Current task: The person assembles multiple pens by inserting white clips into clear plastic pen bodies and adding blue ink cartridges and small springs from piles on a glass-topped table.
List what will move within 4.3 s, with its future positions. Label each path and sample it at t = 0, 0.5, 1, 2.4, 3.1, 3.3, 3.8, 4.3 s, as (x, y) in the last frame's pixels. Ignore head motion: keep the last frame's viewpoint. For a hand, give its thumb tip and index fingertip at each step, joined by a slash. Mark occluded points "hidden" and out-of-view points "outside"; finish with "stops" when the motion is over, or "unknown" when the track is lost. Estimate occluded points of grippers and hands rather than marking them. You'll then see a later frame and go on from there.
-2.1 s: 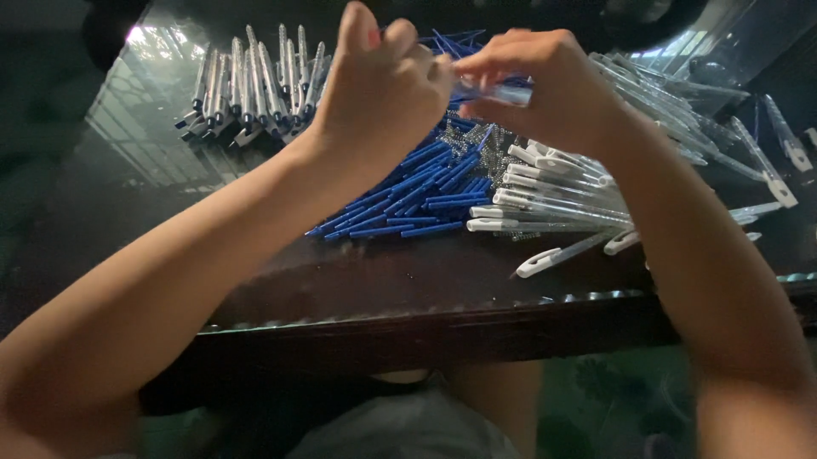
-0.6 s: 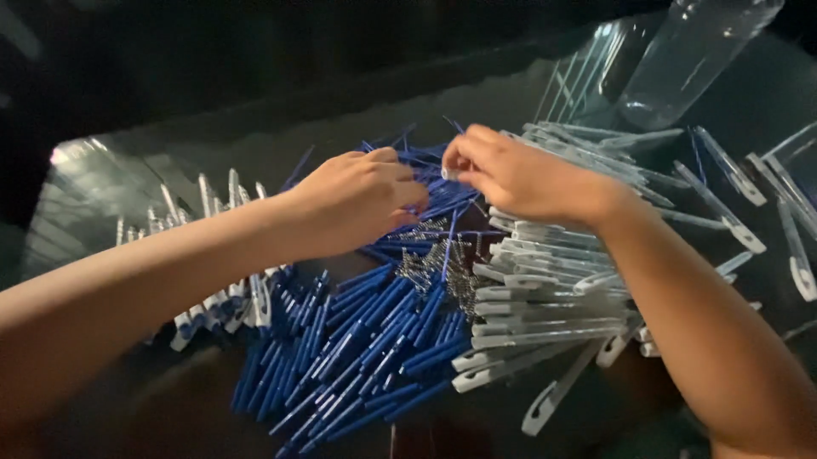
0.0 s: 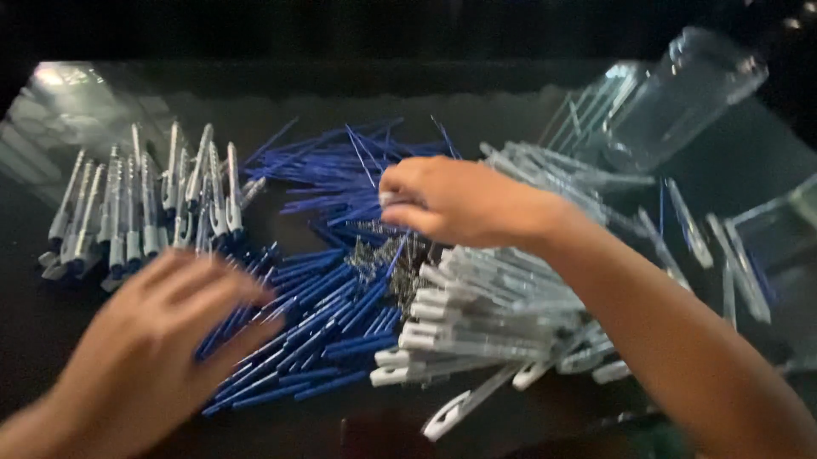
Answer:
clear pen body with white clip: (396, 199) (409, 185) (406, 158) (413, 162) (401, 175) (415, 170) (419, 156) (414, 182)
left hand: (272, 338)/(273, 306) (297, 343)/(285, 332) (354, 211)/(366, 208) (381, 175)/(390, 169) (375, 172)/(375, 170) (376, 176)/(372, 176) (380, 183)/(379, 182) (377, 181)/(379, 176)
right hand: (385, 218)/(394, 216) (393, 209)/(395, 205) (405, 166)/(392, 151) (399, 187)/(394, 180) (389, 195)/(381, 191) (399, 200)/(377, 173) (395, 181)/(394, 178) (402, 202)/(389, 204)

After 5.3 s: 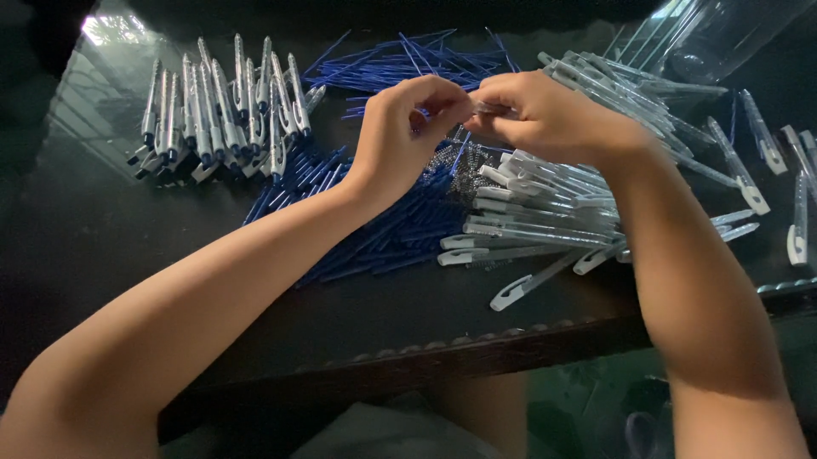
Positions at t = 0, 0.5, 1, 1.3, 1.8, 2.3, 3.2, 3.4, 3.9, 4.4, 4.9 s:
clear pen body with white clip: (489, 108) (494, 56) (491, 74) (513, 88) (511, 91) (508, 94) (501, 99) (498, 93) (494, 98) (456, 115) (433, 124)
left hand: (464, 110)/(472, 102) (414, 101)/(409, 73) (388, 101)/(384, 100) (398, 82)/(394, 95) (419, 85)/(413, 100) (433, 112)/(415, 76) (354, 116)/(352, 110) (354, 114)/(350, 107) (358, 114)/(352, 112) (383, 130)/(387, 117) (393, 132)/(381, 118)
right hand: (474, 125)/(479, 141) (496, 58)/(460, 48) (493, 84)/(479, 82) (492, 103)/(475, 91) (483, 106)/(460, 92) (485, 107)/(457, 92) (490, 115)/(465, 108) (494, 112)/(468, 104) (488, 118)/(462, 107) (449, 131)/(422, 102) (419, 145)/(409, 115)

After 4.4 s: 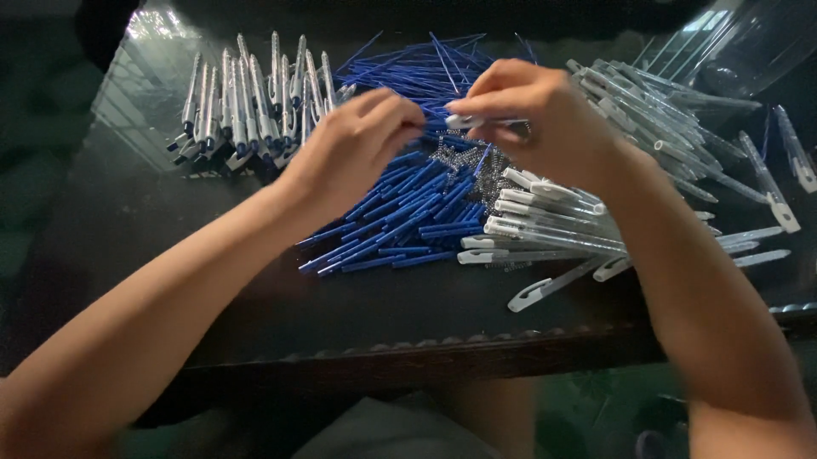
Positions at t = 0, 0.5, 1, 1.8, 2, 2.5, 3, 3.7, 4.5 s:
clear pen body with white clip: (485, 122) (461, 130) (459, 133) hidden hidden hidden hidden hidden hidden
clear pen body with white clip: hidden hidden hidden hidden hidden (538, 101) (506, 106) (508, 108) (489, 139)
left hand: (411, 134)/(416, 122) (421, 136)/(410, 122) (423, 143)/(408, 147) (260, 150)/(255, 122) (321, 117)/(275, 107) (374, 150)/(340, 154) (416, 169)/(400, 154) (416, 175)/(396, 168) (430, 131)/(408, 134)
right hand: (476, 138)/(451, 108) (446, 150)/(438, 120) (447, 154)/(435, 125) (596, 122)/(612, 96) (599, 100)/(601, 97) (519, 118)/(537, 122) (484, 123)/(493, 120) (481, 128)/(490, 128) (466, 158)/(432, 136)

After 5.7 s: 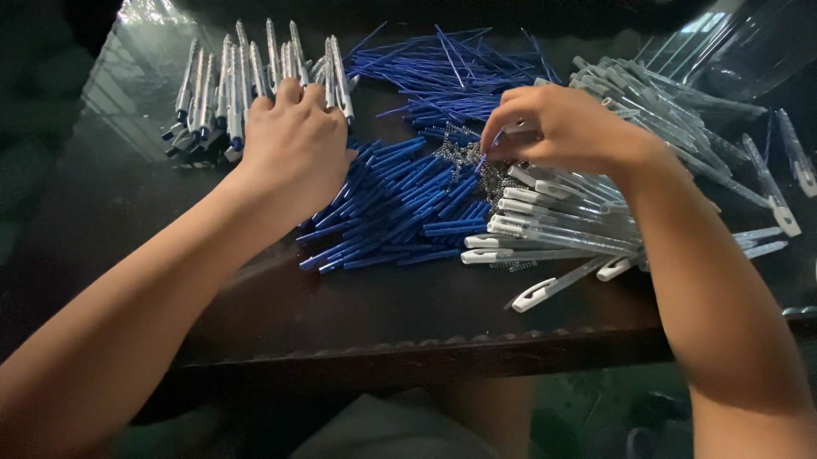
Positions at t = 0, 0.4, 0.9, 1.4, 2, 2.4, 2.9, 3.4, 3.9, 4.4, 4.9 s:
clear pen body with white clip: (517, 128) (515, 120) (510, 118) (509, 128) (509, 128) (492, 153) (558, 71) (527, 105) (484, 138) (485, 126) (495, 127)
blue plastic tube: hidden hidden (414, 123) (424, 130) (426, 130) (414, 146) (361, 92) (374, 100) (437, 127) (418, 120) hidden
thin blue ink cartridge: hidden hidden hidden hidden hidden hidden (466, 84) (449, 96) hidden hidden hidden
left hand: (356, 153)/(332, 128) (332, 151)/(339, 146) (396, 129)/(413, 110) (399, 128)/(417, 121) (407, 133)/(424, 120) (450, 155)/(440, 155) (398, 89)/(398, 96) (407, 96)/(406, 106) (442, 143)/(451, 118) (433, 122)/(417, 87) (431, 134)/(406, 120)
right hand: (498, 163)/(488, 156) (503, 141)/(487, 136) (479, 129)/(457, 113) (472, 132)/(451, 125) (475, 128)/(454, 120) (452, 151)/(437, 124) (546, 92)/(510, 80) (517, 119)/(476, 103) (461, 146)/(442, 103) (461, 139)/(465, 51) (469, 155)/(456, 110)

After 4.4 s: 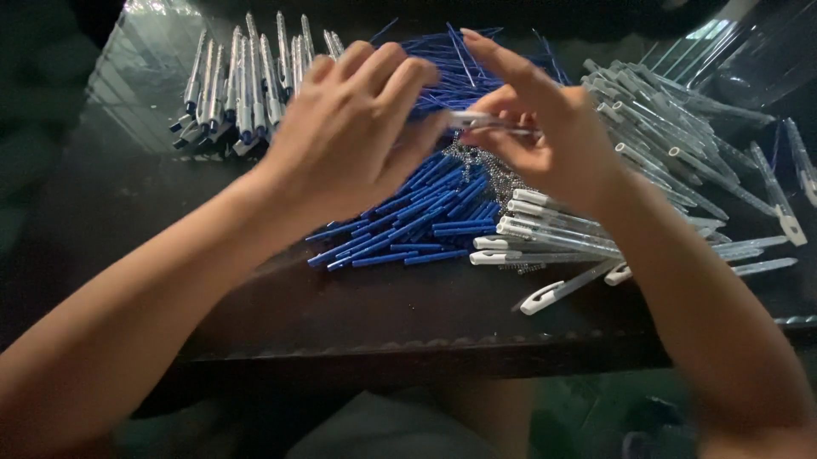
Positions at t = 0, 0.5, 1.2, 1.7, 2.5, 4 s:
clear pen body with white clip: (494, 124) (504, 125) (484, 143) (466, 137) hidden hidden
clear pen body with white clip: hidden hidden hidden hidden (632, 63) (525, 128)
left hand: (443, 118)/(428, 83) (439, 130)/(415, 116) (450, 153)/(401, 166) (413, 136)/(419, 129) (338, 78)/(308, 84) (468, 160)/(447, 168)
right hand: (469, 136)/(478, 47) (477, 153)/(466, 107) (471, 164)/(455, 107) (465, 175)/(446, 87) (643, 63)/(638, 51) (488, 163)/(476, 132)

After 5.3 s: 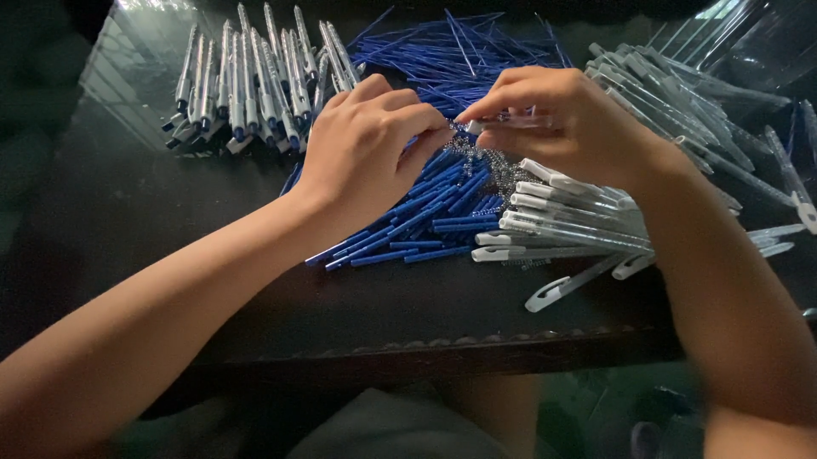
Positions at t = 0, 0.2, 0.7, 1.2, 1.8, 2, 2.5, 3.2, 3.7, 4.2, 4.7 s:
clear pen body with white clip: (511, 122) (504, 133) (569, 63) (549, 85) (561, 77) (560, 78) (554, 88) (552, 82) (552, 90) (481, 110) (503, 99)
blue plastic tube: hidden hidden hidden hidden (415, 112) (415, 114) (406, 104) (391, 88) (396, 87) (427, 110) hidden
left hand: (445, 133)/(438, 138) (456, 143)/(445, 142) (380, 130)/(367, 102) (366, 137)/(350, 139) (408, 121)/(421, 83) (405, 118)/(428, 92) (410, 113)/(436, 90) (423, 90)/(421, 78) (424, 89)/(420, 77) (444, 114)/(456, 80) (417, 94)/(455, 63)
right hand: (484, 149)/(461, 123) (477, 162)/(454, 132) (526, 83)/(543, 81) (524, 109)/(524, 102) (521, 93)/(516, 84) (520, 96)/(515, 86) (502, 108)/(503, 96) (517, 97)/(502, 85) (508, 112)/(489, 75) (483, 113)/(456, 58) (481, 119)/(488, 53)

